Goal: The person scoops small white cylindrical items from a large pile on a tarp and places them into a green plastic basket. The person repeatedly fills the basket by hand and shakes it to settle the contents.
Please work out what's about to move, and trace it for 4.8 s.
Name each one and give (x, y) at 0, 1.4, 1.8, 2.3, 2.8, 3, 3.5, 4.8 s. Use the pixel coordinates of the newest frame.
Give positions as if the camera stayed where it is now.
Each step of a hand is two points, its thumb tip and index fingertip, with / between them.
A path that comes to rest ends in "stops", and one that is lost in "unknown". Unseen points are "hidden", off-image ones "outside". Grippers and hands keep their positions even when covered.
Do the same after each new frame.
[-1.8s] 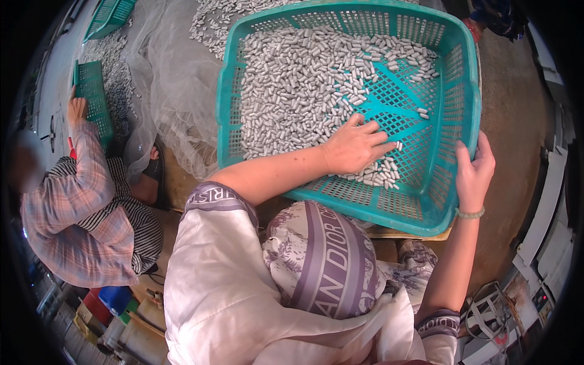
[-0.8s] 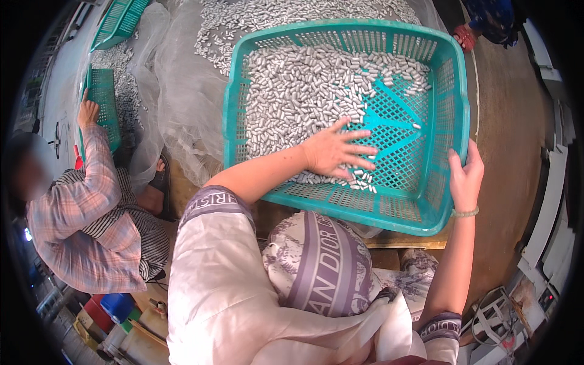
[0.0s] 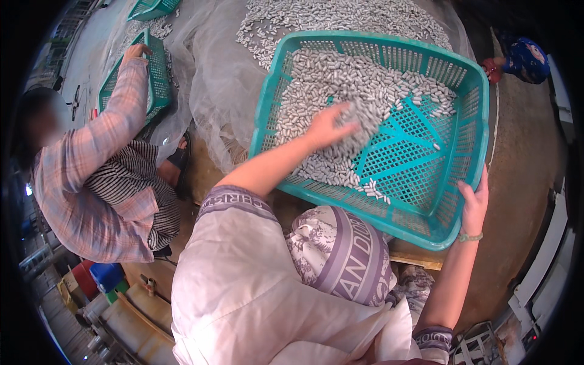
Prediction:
green plastic basket: (372, 132) hidden (380, 124) (379, 122) (381, 121) (380, 122) (376, 124) (371, 134)
batch of small white cylindrical pieces: (339, 114) (349, 115) (351, 117) (351, 115) (344, 114) (345, 112) (348, 120) (349, 126)
left hand: (358, 129)/(349, 107) (388, 189)/(410, 168) (349, 128)/(358, 105) (415, 139)/(428, 122) (332, 141)/(321, 118) (359, 180)/(361, 149) (361, 117)/(373, 94) (345, 73)/(332, 61)

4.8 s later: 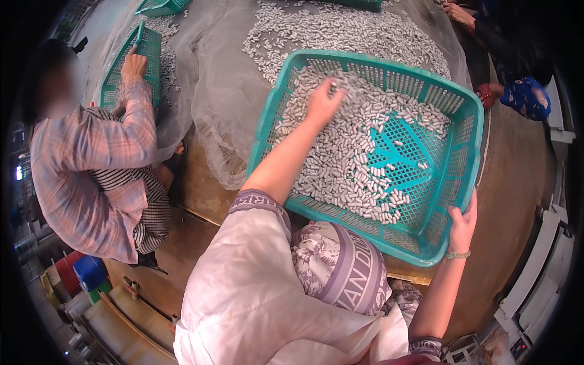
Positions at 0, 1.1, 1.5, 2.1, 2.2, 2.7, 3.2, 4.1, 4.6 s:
left hand: (346, 93)/(333, 80) (330, 97)/(316, 80) (329, 97)/(317, 81) (329, 97)/(318, 80) (329, 97)/(318, 80) (331, 97)/(319, 78) (364, 166)/(371, 141) (400, 204)/(420, 194) (344, 178)/(363, 162)

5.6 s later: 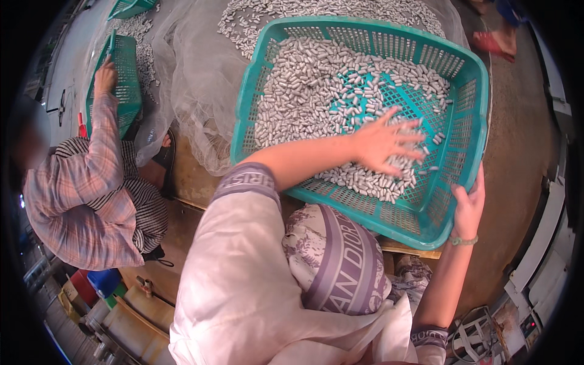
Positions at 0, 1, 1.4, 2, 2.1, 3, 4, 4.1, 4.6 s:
green plastic basket: (362, 126) (363, 126) (363, 126) (368, 127) (367, 127) (368, 127) (360, 113) (360, 113) (354, 113)
batch of small white cylindrical pieces: (328, 109) (328, 121) (329, 115) (350, 121) (346, 121) (333, 113) (326, 110) (327, 112) (327, 116)
left hand: (400, 174)/(423, 154) (321, 65)/(301, 41) (340, 119)/(332, 92) (342, 114)/(354, 90) (331, 150)/(348, 126) (371, 191)/(396, 175) (342, 104)/(349, 83) (344, 105)/(351, 84) (326, 95)/(329, 66)

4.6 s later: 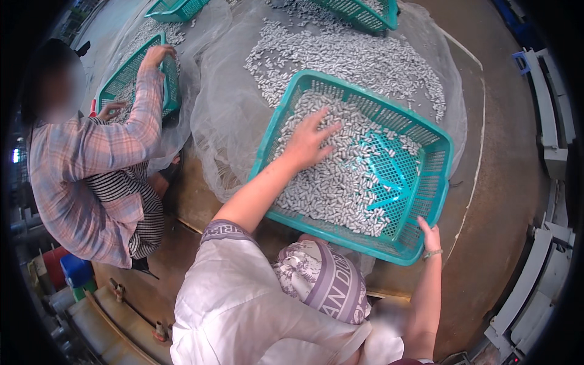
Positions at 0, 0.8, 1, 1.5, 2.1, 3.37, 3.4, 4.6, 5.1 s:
green plastic basket: (353, 166) (355, 176) (359, 176) (357, 175) (356, 176) (354, 179) stops
left hand: (332, 148)/(339, 123) (382, 189)/(395, 162) (358, 146)/(366, 123) (395, 198)/(410, 188) (373, 230)/(393, 221) (346, 185)/(339, 152) (336, 179)/(333, 138) (373, 222)/(394, 215) (337, 214)/(355, 198)
right hand: (415, 223)/(417, 216) (434, 224)/(438, 202) (433, 225)/(437, 202) (429, 225)/(433, 203) (428, 223)/(432, 202) (423, 229)/(428, 212) stops

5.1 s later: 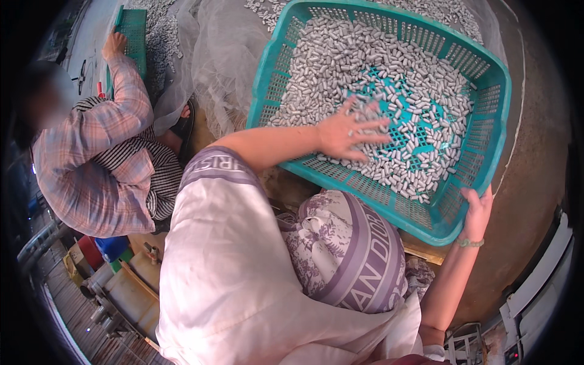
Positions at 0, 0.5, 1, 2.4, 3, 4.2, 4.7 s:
green plastic basket: (381, 113) (385, 115) (394, 111) (426, 112) (433, 122) (387, 110) (385, 111)
batch of small white cylindrical pieces: (360, 99) (368, 101) (373, 98) (383, 104) (380, 103) (375, 105) (376, 105)
left hand: (366, 159)/(387, 140) (399, 97)/(412, 77) (432, 146)/(450, 134) (357, 127)/(373, 106) (378, 80)/(394, 62) (340, 37)/(328, 24) (424, 154)/(444, 138)
right hand: (465, 190)/(471, 169) (463, 194)/(469, 172) (460, 194)/(469, 166) (459, 184)/(477, 146) (456, 179)/(481, 144) (467, 189)/(473, 163) (466, 188)/(472, 162)

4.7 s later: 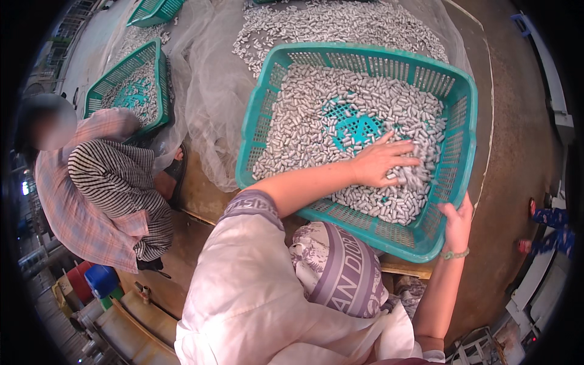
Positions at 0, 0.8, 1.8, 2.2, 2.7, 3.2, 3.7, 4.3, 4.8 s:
left hand: (401, 180)/(417, 162) (403, 170)/(423, 154) (348, 121)/(361, 102) (306, 111)/(292, 90) (331, 167)/(311, 141) (358, 205)/(380, 179) (344, 147)/(357, 122) (384, 125)/(398, 107) (313, 89)/(299, 71)

